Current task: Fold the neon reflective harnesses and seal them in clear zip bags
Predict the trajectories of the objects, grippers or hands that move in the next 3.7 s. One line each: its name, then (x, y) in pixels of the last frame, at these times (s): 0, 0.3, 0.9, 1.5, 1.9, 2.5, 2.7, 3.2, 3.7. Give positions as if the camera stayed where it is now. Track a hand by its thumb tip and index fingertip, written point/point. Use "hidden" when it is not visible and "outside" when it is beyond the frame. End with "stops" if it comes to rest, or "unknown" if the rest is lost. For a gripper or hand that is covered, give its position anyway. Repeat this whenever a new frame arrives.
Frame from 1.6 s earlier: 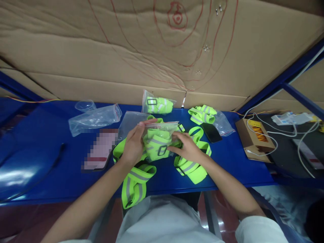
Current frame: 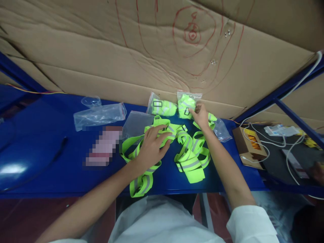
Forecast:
neon reflective harness with black buckle: (147, 152) (147, 152) (147, 152) (159, 149) (144, 142) (176, 140) (191, 136) (194, 114) (187, 121)
left hand: (169, 140)/(172, 135) (166, 138)/(167, 127) (154, 177)/(159, 156) (151, 154)/(148, 147) (111, 134)/(99, 133) (151, 139)/(146, 125) (195, 150)/(188, 127) (193, 114)/(193, 98) (187, 119)/(189, 107)
right hand: (188, 107)/(196, 105) (189, 113)/(197, 106) (174, 193)/(171, 183) (168, 156)/(168, 132) (181, 140)/(178, 134) (200, 124)/(200, 123) (203, 111)/(195, 108) (205, 122)/(208, 91) (189, 120)/(187, 96)

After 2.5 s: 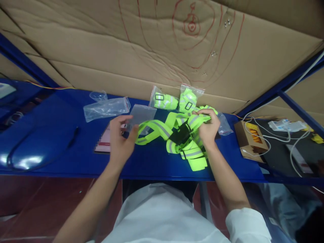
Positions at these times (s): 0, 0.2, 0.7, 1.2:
neon reflective harness with black buckle: (175, 130) (188, 125) (192, 105) (185, 111)
left hand: (150, 126)/(146, 114) (191, 137)/(185, 116) (190, 105)/(191, 89) (184, 109)/(186, 97)
right hand: (198, 115)/(197, 114) (199, 100)/(192, 98) (202, 112)/(204, 81) (187, 110)/(185, 88)

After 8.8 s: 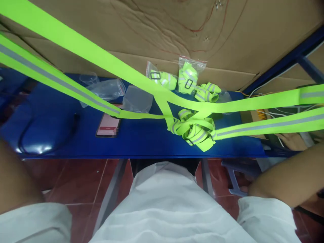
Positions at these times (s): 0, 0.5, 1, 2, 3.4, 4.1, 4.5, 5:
neon reflective harness with black buckle: hidden hidden (169, 118) (185, 100) (196, 72) (190, 75) (186, 76) (187, 80)

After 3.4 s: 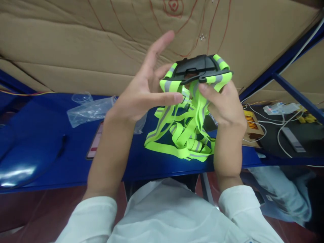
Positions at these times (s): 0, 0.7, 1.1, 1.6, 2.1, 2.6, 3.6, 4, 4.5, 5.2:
neon reflective harness with black buckle: (187, 98) (182, 101) (178, 99) (179, 102) (199, 102) (182, 110) (177, 102) (181, 102) (177, 104) (187, 103)
left hand: (184, 93)/(172, 34) (191, 90)/(188, 89) (188, 97)/(191, 79) (194, 104)/(193, 86) (206, 130)/(208, 121) (198, 123)/(198, 117) (198, 112)/(189, 117) (192, 121)/(188, 125) (187, 125)/(189, 118) (195, 108)/(194, 101)
right hand: (195, 83)/(192, 77) (195, 83)/(184, 88) (189, 79)/(175, 77) (192, 95)/(199, 50) (214, 71)/(209, 78) (198, 97)/(179, 89) (177, 94)/(179, 77) (195, 72)/(189, 79) (173, 106)/(171, 90) (205, 67)/(192, 73)

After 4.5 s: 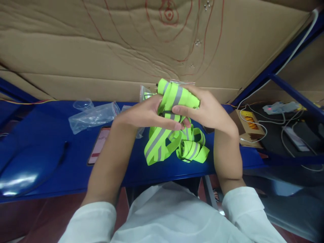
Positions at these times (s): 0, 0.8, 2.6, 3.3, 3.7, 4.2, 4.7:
neon reflective harness with black buckle: (175, 108) (185, 107) (160, 96) (181, 94) (174, 100) (181, 98) (174, 100)
left hand: (185, 129)/(188, 122) (193, 111)/(192, 105) (173, 113)/(172, 111) (169, 123)/(173, 119) (155, 107)/(174, 82) (190, 124)/(189, 117) (183, 116)/(182, 108)
right hand: (171, 110)/(169, 95) (200, 73)/(189, 78) (179, 126)/(166, 97) (192, 90)/(191, 67) (191, 98)/(169, 82) (188, 98)/(177, 74) (177, 104)/(173, 77)

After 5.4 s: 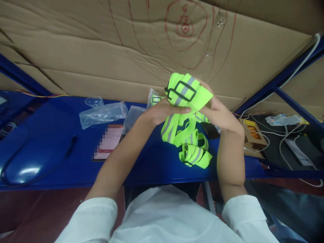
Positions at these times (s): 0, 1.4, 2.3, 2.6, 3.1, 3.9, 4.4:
neon reflective harness with black buckle: (186, 100) (188, 113) (200, 102) (195, 97) (186, 103) (188, 90) (190, 88)
left hand: (192, 111)/(192, 103) (195, 125)/(198, 114) (201, 128)/(199, 118) (200, 121)/(191, 73) (195, 111)/(187, 91) (171, 71)/(185, 73) (183, 81)/(189, 72)
right hand: (193, 110)/(190, 83) (190, 109)/(182, 93) (199, 98)/(205, 84) (202, 82)/(189, 87) (196, 84)/(179, 95) (192, 95)/(184, 85) (180, 96)/(184, 80)

